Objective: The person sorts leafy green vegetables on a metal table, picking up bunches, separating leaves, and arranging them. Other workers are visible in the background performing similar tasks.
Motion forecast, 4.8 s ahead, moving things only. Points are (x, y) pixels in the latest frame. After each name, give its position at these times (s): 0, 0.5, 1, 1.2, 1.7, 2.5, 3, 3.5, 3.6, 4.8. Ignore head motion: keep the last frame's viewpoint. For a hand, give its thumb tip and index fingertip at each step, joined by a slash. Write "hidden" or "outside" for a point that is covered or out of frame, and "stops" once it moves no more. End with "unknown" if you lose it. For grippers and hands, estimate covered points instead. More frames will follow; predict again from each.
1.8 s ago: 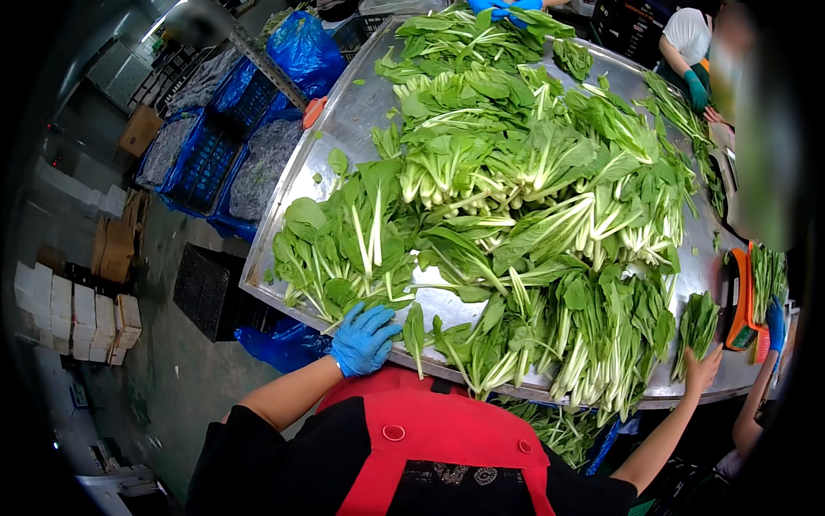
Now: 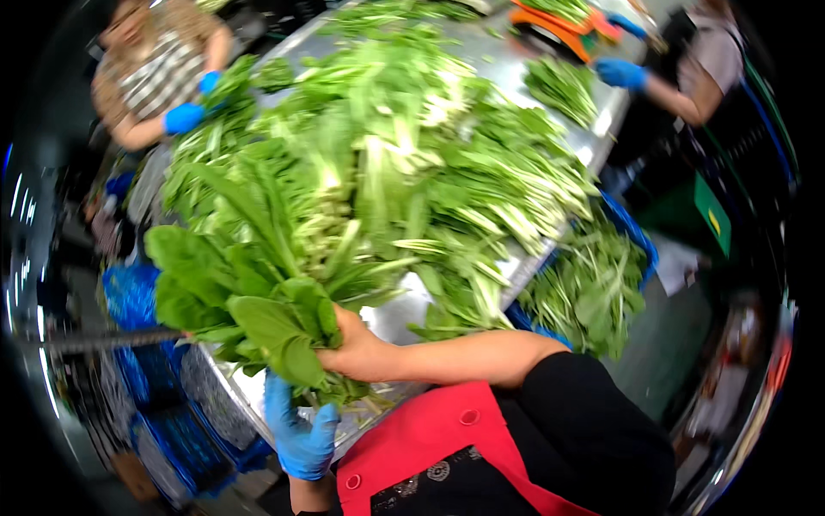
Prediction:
large bunch of loose green leaves: (255, 297) (612, 238) (585, 283) (592, 283) (597, 274) stops
left hand: (336, 407)/(290, 363) (468, 265)/(468, 232) (447, 270)/(434, 240) (446, 273)/(435, 244) (446, 272)/(435, 243) (443, 273)/(433, 243) (445, 273)/(435, 244) (445, 271)/(434, 242) (445, 270)/(435, 242) (443, 264)/(436, 237)
right hand: (305, 357)/(290, 298) (597, 262)/(599, 254) (560, 286)/(574, 260) (562, 278)/(574, 263) (564, 285)/(577, 269) (555, 283)/(562, 275) (557, 282)/(563, 271) (554, 282)/(562, 268) (554, 282)/(562, 267) (562, 269)/(574, 253)

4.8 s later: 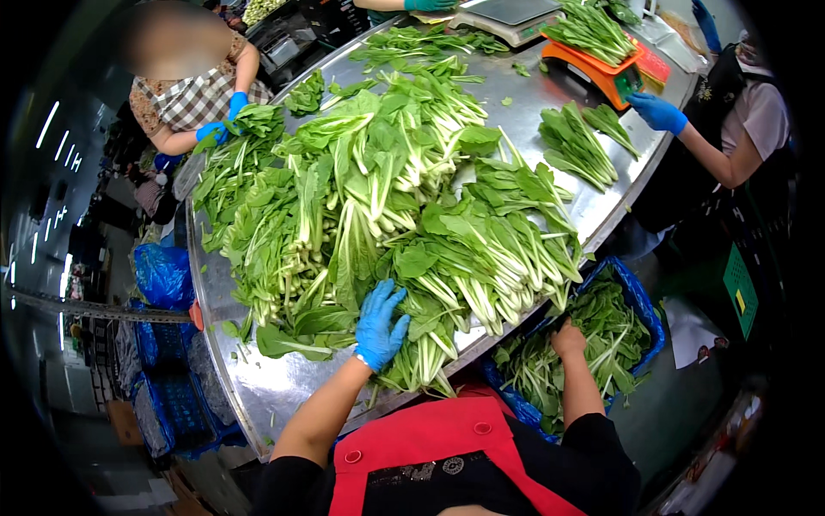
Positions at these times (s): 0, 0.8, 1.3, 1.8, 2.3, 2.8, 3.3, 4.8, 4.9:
large bunch of loose green leaves: (586, 342) (549, 358) stops
handful of white-stemmed bok choy: (496, 252) (496, 252) (480, 233) (487, 224) (487, 224) (493, 215) (435, 275) stops
left hand: (405, 317)/(402, 291) (446, 316)/(447, 302) (495, 284)/(493, 264) (465, 309)/(463, 290) (449, 317)/(460, 303) (449, 309)/(461, 296) (391, 308)/(409, 300) (391, 327)/(404, 318) (401, 329)/(415, 322)
right hand: (553, 333)/(571, 318) (503, 280)/(531, 227) (524, 265)/(534, 219) (530, 268)/(540, 214) (509, 283)/(530, 221) (533, 262)/(537, 213) (536, 275)/(541, 232) (519, 281)/(525, 270) (528, 273)/(529, 261)

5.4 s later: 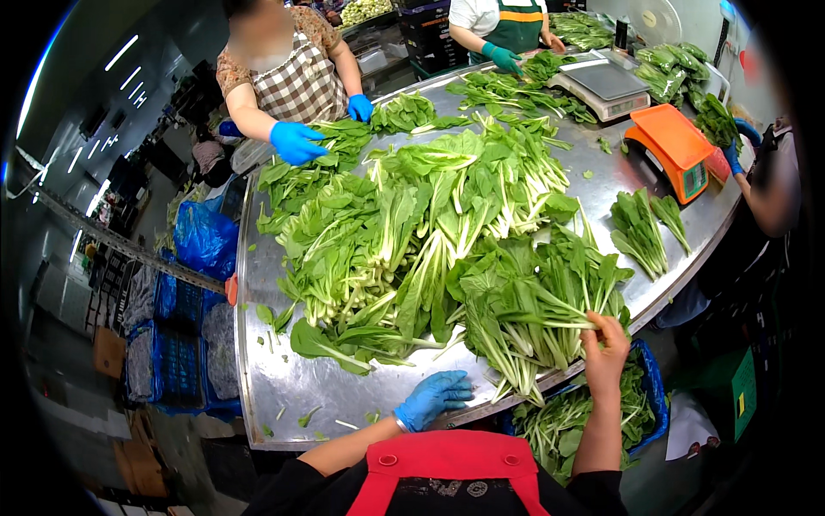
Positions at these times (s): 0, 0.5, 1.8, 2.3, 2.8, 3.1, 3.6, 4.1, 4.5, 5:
single bok choy plant: (535, 304) (567, 270) (611, 300) (441, 341) (439, 346) (447, 342) (448, 342) (433, 351) (429, 352) (440, 345)
left hand: (454, 377)/(465, 377) (464, 367)/(478, 368) (461, 388)/(470, 381) (467, 389)/(471, 375) (457, 384)/(463, 377) (461, 379)/(466, 368) (463, 377)/(467, 368) (455, 387)/(458, 380) (455, 390)/(456, 378) (459, 393)/(455, 381)
right hand: (590, 331)/(591, 317) (611, 319)/(614, 304) (605, 373)/(612, 366) (469, 400)/(468, 393) (458, 399)/(458, 393) (461, 398)/(460, 392) (463, 399)/(461, 395) (459, 400)/(466, 391) (460, 400)/(465, 387) (473, 390)/(471, 379)

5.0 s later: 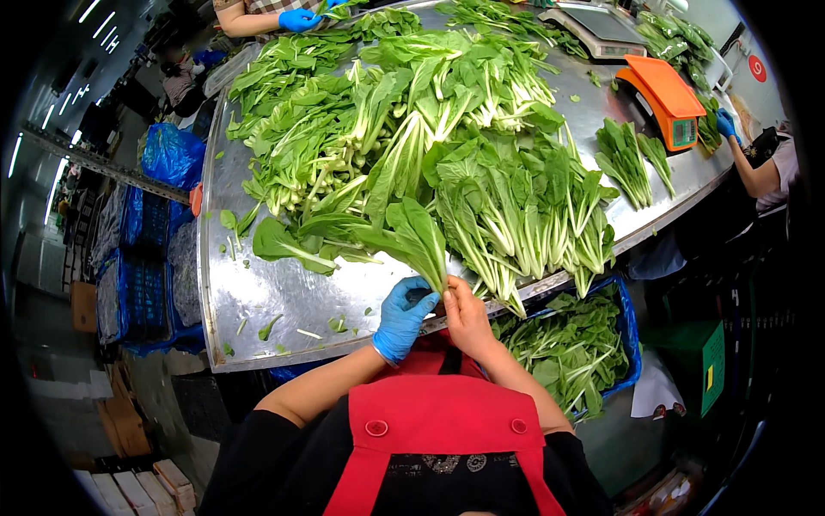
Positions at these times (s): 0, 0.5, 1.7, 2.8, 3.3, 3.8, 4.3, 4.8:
single bok choy plant: (412, 243) (437, 231) (422, 254) (434, 276) (439, 258) (461, 255) (409, 247) (394, 241)
single bok choy plant: hidden hidden hidden hidden hidden hidden (476, 221) (462, 234)
left hand: (433, 298)/(428, 284) (442, 288)/(438, 276) (458, 299)/(461, 296) (477, 298)/(482, 299) (465, 303)/(466, 298) (463, 311)/(463, 307) (441, 284)/(441, 283) (427, 284)/(431, 277)
right hand: (448, 294)/(446, 282) (455, 292)/(443, 280) (463, 317)/(470, 314) (553, 340)/(549, 339) (478, 324)/(482, 310) (473, 318)/(460, 320) (507, 259)/(512, 245) (485, 286)/(495, 276)

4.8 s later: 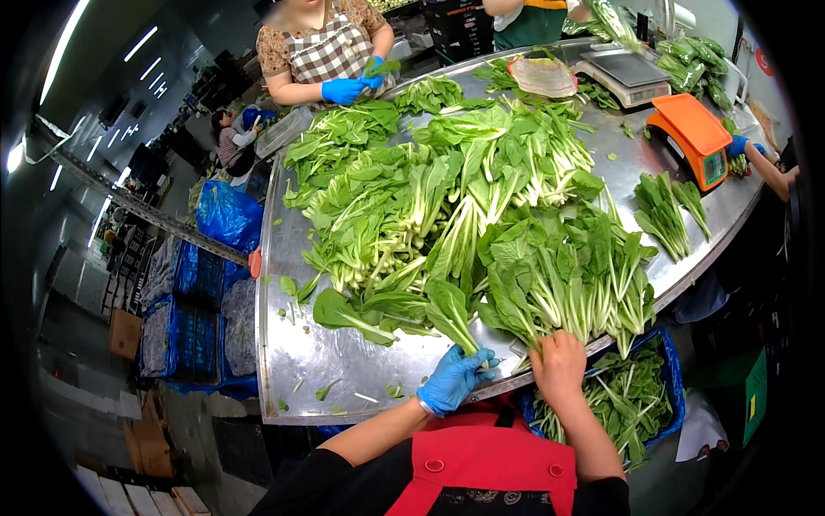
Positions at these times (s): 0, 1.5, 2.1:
single bok choy plant: (451, 316) (447, 348) (441, 350)
single bok choy plant: (513, 307) (512, 324) (472, 315)
left hand: (481, 355)/(484, 348) (497, 370)/(498, 367) (496, 369)/(500, 358)
right hand: (534, 354)/(543, 344) (516, 375)/(504, 364) (505, 379)/(508, 362)

